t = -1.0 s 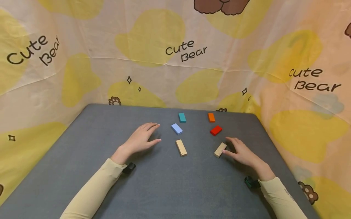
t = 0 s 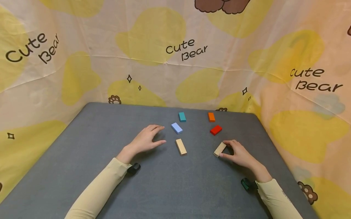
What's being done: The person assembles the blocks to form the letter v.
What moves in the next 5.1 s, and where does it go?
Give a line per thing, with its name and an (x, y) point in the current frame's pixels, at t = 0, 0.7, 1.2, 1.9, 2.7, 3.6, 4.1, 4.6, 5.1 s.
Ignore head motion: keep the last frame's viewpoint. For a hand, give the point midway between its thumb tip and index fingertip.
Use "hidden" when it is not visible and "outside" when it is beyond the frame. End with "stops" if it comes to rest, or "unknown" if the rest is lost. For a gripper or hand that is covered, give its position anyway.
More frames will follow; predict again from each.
left hand: (162, 135) (169, 138) (174, 140) (178, 144) (180, 146) (180, 145) (180, 146) (182, 145) (184, 146)

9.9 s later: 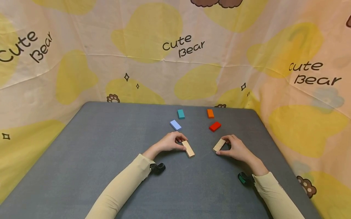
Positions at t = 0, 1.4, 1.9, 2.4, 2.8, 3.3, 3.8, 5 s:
plain wooden block: (219, 145) (213, 145) (210, 145) (207, 145) (206, 146) (204, 148) (203, 149) (202, 150)
right hand: (218, 146) (212, 146) (209, 145) (206, 146) (205, 147) (203, 149) (201, 150) (200, 151)

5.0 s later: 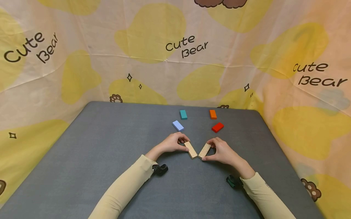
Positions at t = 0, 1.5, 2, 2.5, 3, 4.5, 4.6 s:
right hand: (203, 152) (204, 149) (210, 142) (214, 135) (217, 130) stops

